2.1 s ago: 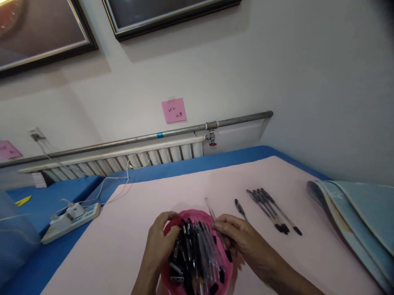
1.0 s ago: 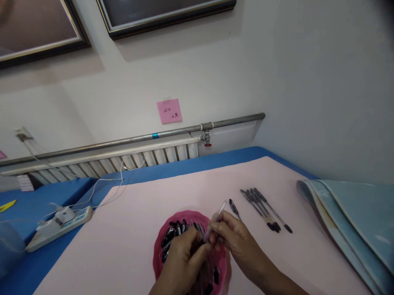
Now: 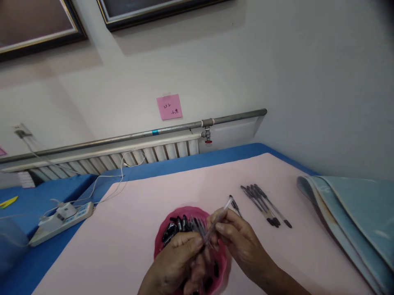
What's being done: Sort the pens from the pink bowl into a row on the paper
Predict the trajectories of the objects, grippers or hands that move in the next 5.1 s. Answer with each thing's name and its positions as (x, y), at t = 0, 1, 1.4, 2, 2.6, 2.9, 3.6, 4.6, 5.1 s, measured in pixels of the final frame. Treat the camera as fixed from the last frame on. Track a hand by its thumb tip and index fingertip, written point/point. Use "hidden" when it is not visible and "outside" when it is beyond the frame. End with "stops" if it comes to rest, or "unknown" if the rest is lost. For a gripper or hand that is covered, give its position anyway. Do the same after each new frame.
clear pen barrel with black end: (215, 223) (206, 239) hidden hidden hidden hidden hidden hidden hidden
clear pen with black cap: (237, 209) (237, 209) (240, 214) (201, 247) (212, 244) (205, 249) (203, 250) (202, 253) (205, 245)
left hand: (199, 233)/(205, 258) (183, 225)/(181, 236) (175, 223)/(176, 230) (191, 217)/(194, 224) (179, 215)/(179, 223) (186, 217)/(192, 222) (185, 216)/(191, 218) (183, 215)/(189, 217) (175, 209)/(171, 221)
right hand: (214, 222)/(212, 225) (207, 240)/(201, 230) (237, 212)/(236, 215) (210, 258)/(206, 261) (213, 244)/(212, 247) (208, 250)/(207, 256) (200, 250)/(200, 255) (201, 246)/(201, 255) (208, 253)/(211, 249)

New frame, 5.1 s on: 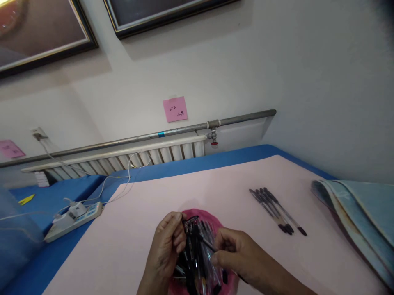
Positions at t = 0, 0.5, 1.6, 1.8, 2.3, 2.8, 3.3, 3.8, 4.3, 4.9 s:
clear pen with black cap: (213, 250) (221, 248) (223, 259) (232, 252) (216, 255) (218, 247) (220, 240) (220, 229) stops
left hand: (182, 212)/(178, 224) (191, 217)/(192, 228) (163, 206)/(157, 220) (162, 204)/(161, 219) (197, 216)/(197, 231) (191, 224)/(186, 235) (204, 238)/(200, 243) (213, 242)/(211, 263) (215, 241)/(216, 263) (216, 238)/(215, 255)
right hand: (216, 259)/(219, 255) (216, 242)/(220, 251) (231, 265)/(233, 269) (230, 253)/(237, 258) (214, 259)/(215, 253) unknown

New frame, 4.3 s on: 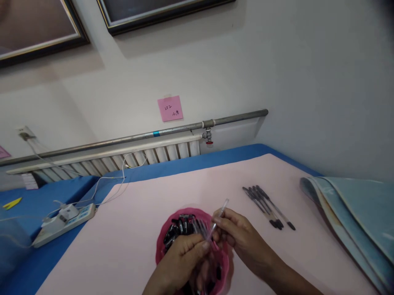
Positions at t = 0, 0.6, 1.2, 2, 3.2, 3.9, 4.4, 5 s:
clear pen with black cap: hidden hidden hidden hidden (213, 247) (202, 251) stops
left hand: (209, 238)/(209, 260) (209, 236)/(208, 253) (199, 237)/(204, 262) (192, 230)/(191, 242) (177, 214)/(169, 233) (184, 217)/(191, 220) stops
right hand: (212, 215)/(213, 223) (212, 216)/(213, 224) (217, 219)/(215, 221) (260, 209)/(255, 209) (221, 258)/(218, 257) (205, 254)/(204, 271) (203, 256)/(211, 261) (202, 251)/(198, 268)

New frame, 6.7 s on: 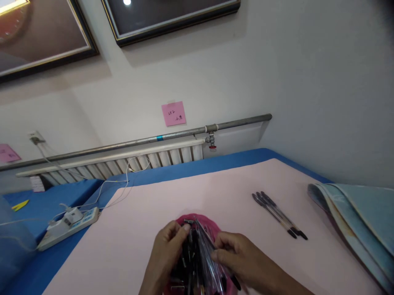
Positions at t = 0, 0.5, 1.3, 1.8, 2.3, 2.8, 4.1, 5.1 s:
clear pen with black cap: (218, 256) (216, 240) (219, 231) (220, 232) (219, 232) (220, 232) (211, 256) hidden
clear pen with black cap: (274, 216) (274, 216) (274, 216) (274, 216) (274, 216) (274, 216) (274, 216) (218, 258)
left hand: (187, 222)/(179, 237) (215, 256)/(209, 263) (208, 237)/(216, 260) (214, 246)/(219, 268) (215, 247)/(212, 258) (212, 248)/(215, 270) (187, 222)/(185, 236) (196, 225)/(197, 232)
right hand: (215, 254)/(219, 258) (210, 238)/(218, 249) (216, 229)/(215, 230) (217, 229)/(216, 233) (215, 229)/(214, 232) (221, 225)/(217, 221) (215, 255)/(210, 251) (228, 269)/(215, 267)

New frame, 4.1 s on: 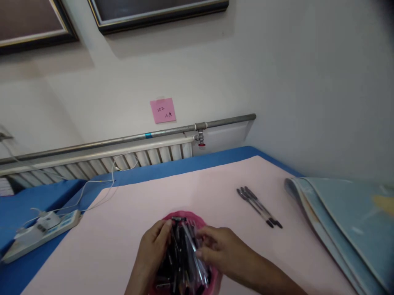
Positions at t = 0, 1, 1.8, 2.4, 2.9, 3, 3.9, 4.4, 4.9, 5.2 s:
clear pen with black cap: (255, 208) (201, 253) (198, 257) (199, 262) (199, 261) (199, 261) (207, 256) (209, 266) (209, 253) (198, 259)
left hand: (174, 220)/(173, 233) (183, 222)/(184, 228) (182, 223)/(189, 225) (175, 220)/(181, 222) (176, 220)/(182, 222) (176, 221)/(182, 222) (168, 217)/(167, 221) (148, 211)/(147, 217) (173, 217)/(176, 215) (184, 223)/(189, 230)
right hand: (201, 249)/(196, 246) (213, 262)/(201, 261) (208, 259)/(202, 257) (195, 254)/(200, 259) (194, 245)/(191, 254) (194, 240)/(190, 259) (200, 248)/(203, 251) (204, 260)/(204, 263) (202, 243)/(204, 250) (195, 254)/(199, 261)

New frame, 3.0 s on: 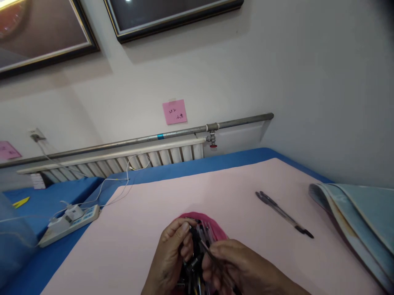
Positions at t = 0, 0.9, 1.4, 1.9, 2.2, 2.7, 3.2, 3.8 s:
clear pen with black cap: (218, 265) (225, 261) (227, 271) (226, 258) (216, 263) (216, 264) (223, 250) (218, 238)
left hand: (190, 222)/(195, 224) (181, 218)/(180, 222) (162, 211)/(161, 217) (187, 218)/(189, 217) (198, 225)/(203, 232) (199, 225)/(200, 234) (195, 225)/(190, 231) (216, 251)/(211, 261)
right hand: (209, 243)/(205, 263) (214, 252)/(218, 255) (220, 266)/(219, 268) (217, 248)/(219, 255) (209, 258)/(214, 266) (209, 254)/(214, 262) (215, 236)/(220, 246) (216, 226)/(221, 235)

